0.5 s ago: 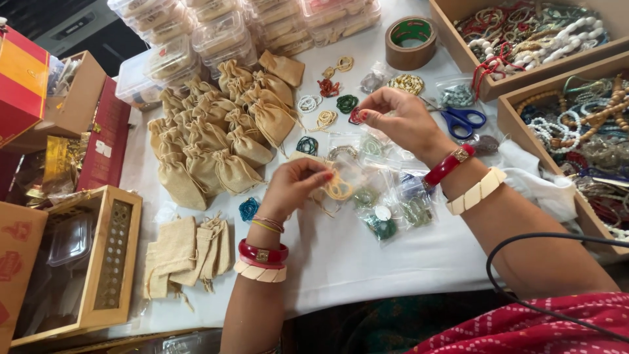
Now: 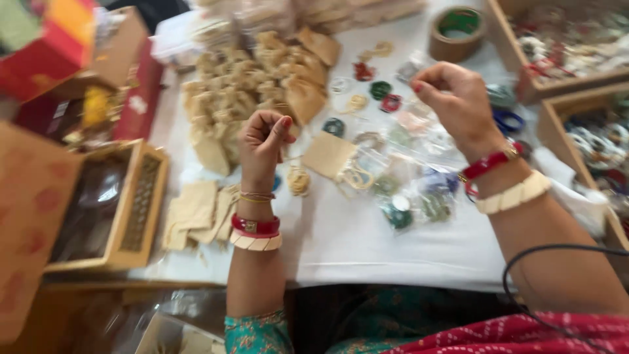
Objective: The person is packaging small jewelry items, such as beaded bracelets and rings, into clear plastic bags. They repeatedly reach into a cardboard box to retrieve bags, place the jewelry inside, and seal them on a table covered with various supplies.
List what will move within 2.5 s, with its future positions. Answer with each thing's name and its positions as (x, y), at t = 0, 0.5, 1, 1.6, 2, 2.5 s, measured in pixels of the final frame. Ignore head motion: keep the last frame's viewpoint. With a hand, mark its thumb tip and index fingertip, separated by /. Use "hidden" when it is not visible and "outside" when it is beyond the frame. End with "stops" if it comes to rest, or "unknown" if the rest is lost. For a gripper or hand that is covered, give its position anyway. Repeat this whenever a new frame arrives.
flat beige drawstring pouch: (327, 154) (327, 154) (351, 147) (203, 147) (212, 197) (184, 231)
left hand: (284, 123)/(285, 128) (311, 160)/(313, 151) (334, 145)/(332, 140) (182, 136)/(176, 128) (183, 161)/(185, 165) (197, 139)/(194, 145)
right hand: (416, 87)/(414, 85) (409, 85)/(410, 82) (378, 170)/(380, 151) (410, 118)/(415, 115) (421, 118)/(426, 115) (415, 111)/(418, 113)

